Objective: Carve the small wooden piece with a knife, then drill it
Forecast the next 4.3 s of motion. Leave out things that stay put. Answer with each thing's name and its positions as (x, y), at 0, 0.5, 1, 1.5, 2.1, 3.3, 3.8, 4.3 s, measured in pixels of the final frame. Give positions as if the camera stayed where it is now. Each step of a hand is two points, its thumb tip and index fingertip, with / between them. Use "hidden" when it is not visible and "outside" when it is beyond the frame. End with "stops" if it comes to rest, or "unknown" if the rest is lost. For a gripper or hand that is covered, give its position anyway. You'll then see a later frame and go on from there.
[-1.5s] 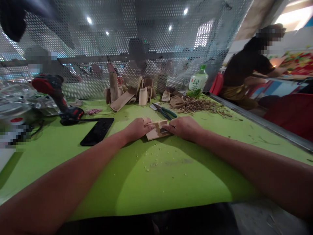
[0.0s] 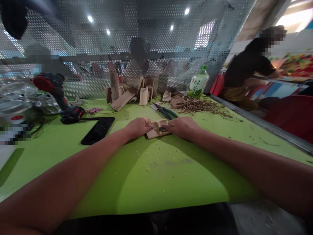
small carving knife: (165, 127) (167, 136) (165, 126) (165, 130) (167, 128) (168, 125) (167, 123) (167, 121)
right hand: (162, 125)/(170, 130) (163, 130)/(172, 134) (162, 124)/(171, 129) (163, 128)/(171, 134) (165, 126)/(172, 130) (166, 127)/(172, 127) (165, 124)/(172, 125) (166, 123)/(171, 124)

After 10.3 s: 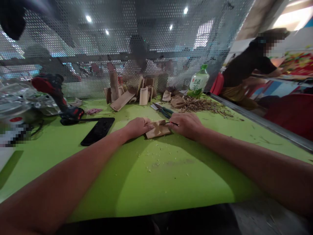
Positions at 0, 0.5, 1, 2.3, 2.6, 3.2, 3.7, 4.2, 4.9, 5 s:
small curved wooden piece: (157, 129) (157, 130) (156, 130) (156, 123) (158, 121) (151, 120) stops
small carving knife: (169, 123) (169, 123) (168, 129) (171, 121) (172, 117) (162, 121) (161, 119) (160, 124) (160, 125) (161, 118)
left hand: (154, 127)/(149, 129) (154, 127)/(149, 128) (153, 128)/(148, 129) (154, 110)/(157, 105) (157, 117)/(157, 112) (147, 114)/(149, 113) (149, 114)/(151, 115) (149, 114)/(151, 114) (149, 115)/(151, 116) (150, 115)/(152, 117)
right hand: (167, 125)/(173, 127) (168, 126)/(173, 128) (169, 130)/(174, 130) (166, 126)/(172, 126) (167, 123)/(174, 124) (164, 122)/(168, 125) (164, 121)/(165, 123) (165, 126)/(165, 130) (164, 125)/(165, 128) (164, 122)/(165, 124)

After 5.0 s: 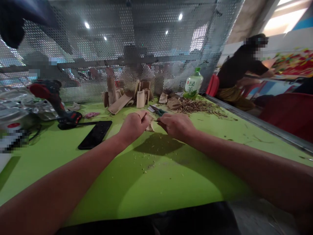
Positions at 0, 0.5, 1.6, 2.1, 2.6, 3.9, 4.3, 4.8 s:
small carving knife: (157, 121) (157, 121) (159, 127) (158, 125) (158, 124) (159, 122) (158, 129) (159, 128)

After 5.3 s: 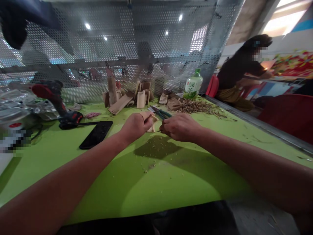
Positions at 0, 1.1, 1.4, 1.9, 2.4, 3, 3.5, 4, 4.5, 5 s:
small carving knife: (160, 131) (157, 126) (159, 119) (158, 121) (158, 119) (158, 119) (158, 119) (158, 119) (157, 127) (157, 127)
left hand: (151, 119)/(153, 116) (145, 117)/(147, 120) (146, 118)/(148, 121) (146, 118)/(147, 121) (147, 118)/(147, 122) (146, 118)/(147, 121) (146, 118)/(147, 121) (147, 119)/(148, 120) (146, 118)/(149, 117) (146, 119)/(149, 117)
right hand: (167, 127)/(166, 131) (161, 128)/(162, 130) (163, 123)/(164, 126) (162, 122)/(164, 127) (162, 121)/(164, 126) (162, 123)/(163, 126) (162, 120)/(165, 124) (162, 121)/(164, 125) (163, 127)/(163, 130) (164, 128)/(164, 131)

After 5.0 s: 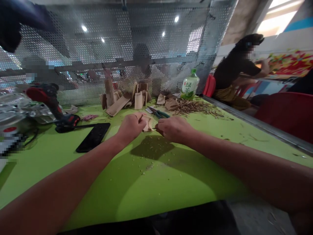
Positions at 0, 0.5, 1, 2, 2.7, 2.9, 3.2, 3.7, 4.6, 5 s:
small curved wooden piece: (147, 123) (148, 124) (147, 123) (144, 126) (145, 131) (146, 132) stops
small carving knife: (155, 128) (156, 128) (155, 128) (159, 120) (157, 122) (154, 125) (154, 124) (155, 125) (152, 127) (151, 125)
left hand: (143, 120)/(146, 118) (144, 120)/(146, 120) (143, 121)/(146, 120) (139, 124)/(139, 123) (141, 131)/(140, 131) (142, 132)/(139, 132) (142, 131)/(140, 132) (144, 131)/(141, 133) stops
right hand: (162, 129)/(162, 132) (160, 127)/(161, 130) (159, 126)/(161, 130) (162, 122)/(159, 121) (157, 120)/(162, 125) (153, 126)/(160, 129) stops

